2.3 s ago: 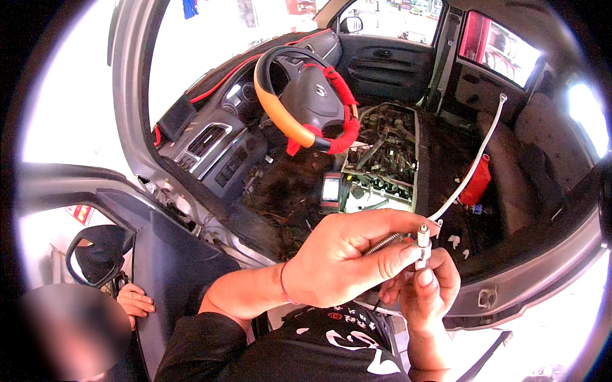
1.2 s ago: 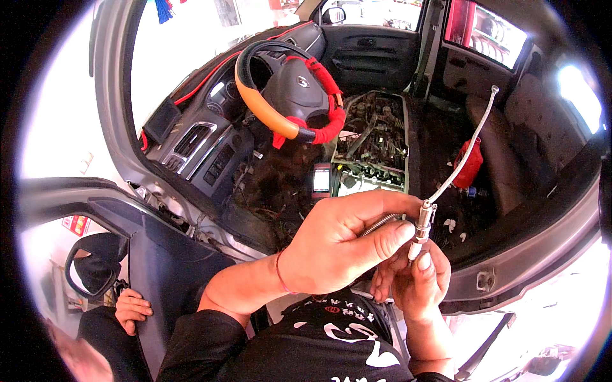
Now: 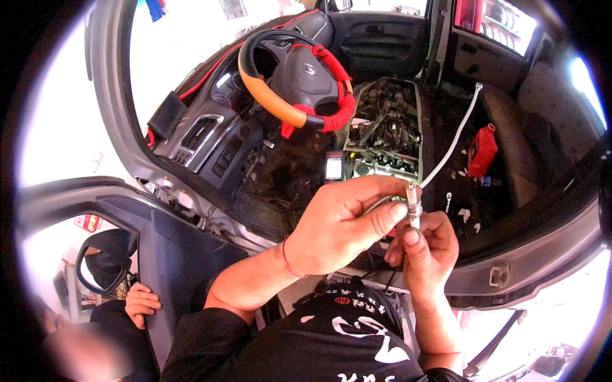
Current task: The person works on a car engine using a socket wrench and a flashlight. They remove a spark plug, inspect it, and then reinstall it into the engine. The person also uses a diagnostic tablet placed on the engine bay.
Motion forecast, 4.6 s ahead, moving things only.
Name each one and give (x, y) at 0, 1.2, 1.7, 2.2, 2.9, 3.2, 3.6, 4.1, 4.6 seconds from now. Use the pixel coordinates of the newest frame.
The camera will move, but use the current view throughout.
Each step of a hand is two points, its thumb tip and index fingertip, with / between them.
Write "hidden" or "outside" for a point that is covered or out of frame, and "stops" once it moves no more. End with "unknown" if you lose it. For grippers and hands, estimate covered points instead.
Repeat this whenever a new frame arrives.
spark plug: (413, 206) (357, 224) (362, 223) (363, 221) (370, 224) (375, 226) (380, 223) (395, 215) (479, 270)
flexible magnetic pickup tool: (426, 182) (359, 212) (369, 212) (367, 203) (370, 208) (383, 213) (386, 209) (411, 192) (435, 204)
left hand: (398, 210)/(409, 191) (357, 222)/(359, 216) (364, 225)/(367, 221) (361, 222)/(365, 219) (365, 230)/(370, 225) (366, 234)/(374, 223) (371, 229)/(380, 222) (381, 223)/(393, 211) (406, 223)/(418, 201)
right hand: (405, 235)/(412, 229) (353, 239)/(357, 235) (359, 240)/(357, 236) (362, 236)/(355, 233) (370, 238)/(363, 235) (371, 244)/(370, 235) (378, 240)/(372, 234) (397, 234)/(382, 230) (487, 287)/(447, 292)

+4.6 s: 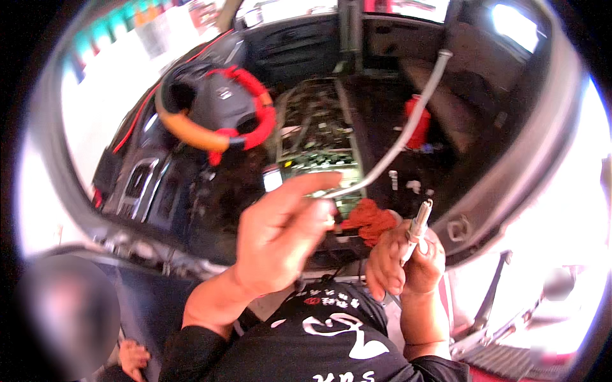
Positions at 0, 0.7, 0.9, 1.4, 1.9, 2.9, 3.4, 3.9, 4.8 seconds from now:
spark plug: (418, 229) outside (458, 374) (361, 227) (314, 226) (289, 235) (275, 240) hidden hidden
flexible magnetic pickup tool: (363, 183) (335, 191) (322, 192) (270, 211) (243, 220) (263, 227) stops
left hand: (323, 208)/(334, 185) (314, 206)/(323, 198) (304, 206)/(312, 198) (265, 217)/(264, 208) (239, 222)/(239, 217) (285, 237)/(290, 235) (278, 241)/(275, 242) (279, 236)/(273, 235) (284, 244)/(279, 242)
right hand: (433, 243)/(393, 261) outside/(462, 370) outside/(446, 360) (370, 234)/(356, 240) (319, 227)/(310, 233) (293, 247)/(291, 249) (302, 272)/(300, 270) (357, 184)/(357, 180) (331, 182)/(332, 182)

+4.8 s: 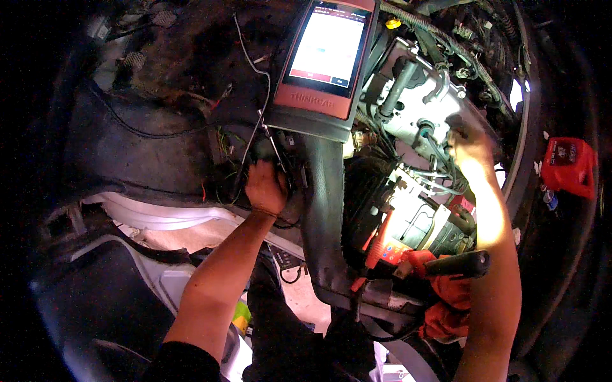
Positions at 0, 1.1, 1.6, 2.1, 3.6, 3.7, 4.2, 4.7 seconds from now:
black ignition lead boot: (427, 136) (428, 133) (434, 145) (493, 115) (449, 101) stops
black ignition lead boot: hidden hidden hidden (449, 152) (452, 154) (452, 154) (524, 145) (473, 119)
right hand: (447, 130)/(446, 130) (430, 116)/(427, 128) (442, 158)/(444, 176) (471, 148)/(467, 145) (456, 143)/(454, 152) (459, 152)/(460, 164) (499, 165)/(493, 167) (473, 158)/(475, 163)

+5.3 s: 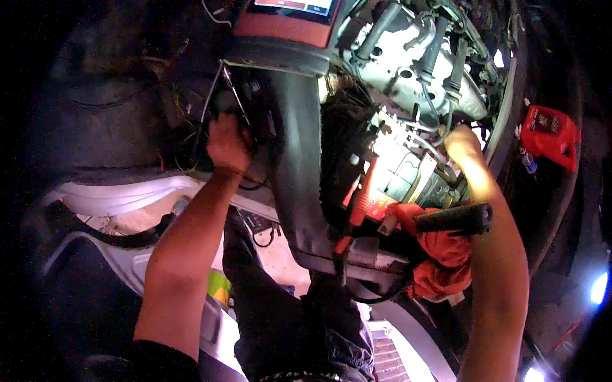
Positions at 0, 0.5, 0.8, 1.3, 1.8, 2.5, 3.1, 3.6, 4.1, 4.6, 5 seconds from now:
long socket extension bar: (236, 95) (236, 95) (236, 95) (236, 95) (236, 95) (212, 145) (477, 136) (411, 104) (402, 108) (394, 121) (396, 110)
black ignition lead boot: (464, 132) (491, 137) (478, 118) hidden hidden hidden hidden hidden hidden hidden hidden
left hand: (243, 128)/(235, 119) (241, 127)/(234, 117) (239, 124)/(234, 113) (225, 127)/(214, 112) (185, 97)/(180, 87) (189, 170)/(187, 160) (405, 83)/(396, 78) (407, 83)/(406, 94) (403, 86)/(401, 92) (402, 97)/(396, 100) (402, 85)/(400, 93)
right hand: (440, 131)/(447, 148) (485, 138)/(499, 159) (481, 114)/(500, 127) (502, 245)/(518, 213) (249, 239)/(249, 228) (212, 152)/(232, 155) (488, 149)/(481, 156) (402, 113)/(401, 130) (404, 116)/(415, 112) (449, 129)/(447, 128) (493, 231)/(494, 221)

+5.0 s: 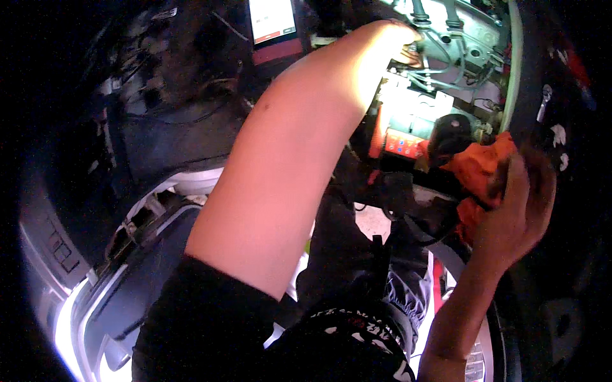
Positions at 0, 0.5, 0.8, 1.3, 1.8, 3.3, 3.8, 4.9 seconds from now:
long socket extension bar: (425, 62) (413, 51) (413, 51) (413, 51) (413, 51) (413, 61) (410, 58) (415, 61)
ratchet wrench: (543, 105) (543, 105) (543, 105) (543, 105) (543, 105) (445, 64) (444, 63) (452, 29)
left hand: (420, 38)/(423, 46) (247, 108)/(247, 104) (290, 120)/(282, 114) (319, 172)/(317, 164) (311, 180)/(307, 166) (410, 74)/(418, 57) (413, 73)/(419, 54) (417, 76)/(420, 67)
right hand: (512, 157)/(517, 148) (351, 229)/(352, 221) (345, 229)/(348, 222) (418, 266)/(420, 260) (524, 156)/(526, 149) (474, 71)/(466, 61) (475, 75)/(465, 60) outside/(468, 10)

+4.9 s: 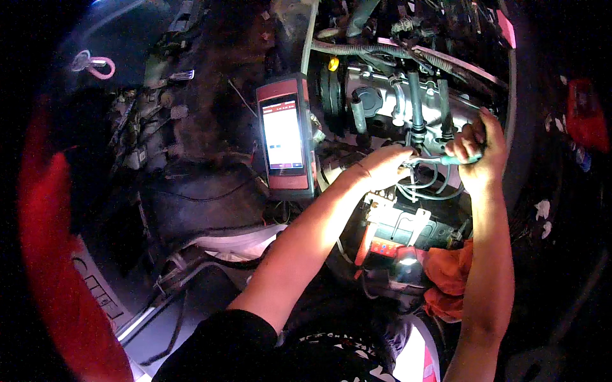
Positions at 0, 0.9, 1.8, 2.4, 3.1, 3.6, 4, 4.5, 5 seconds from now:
long socket extension bar: (409, 160) (411, 162) (412, 178) (410, 172) (408, 144) stops
ratchet wrench: (440, 160) (437, 161) (452, 152) (499, 162) (532, 210) stops
left hand: (410, 172)/(414, 161) (409, 148)/(412, 150) (410, 149)/(411, 151) (389, 154)/(386, 143) (360, 216)/(361, 206) stops
right hand: (475, 110)/(462, 132) (454, 161)/(458, 150) (447, 155)/(466, 149) (498, 166)/(493, 157) (401, 144)/(410, 155) (398, 144)/(411, 152) (399, 141)/(406, 152) stops

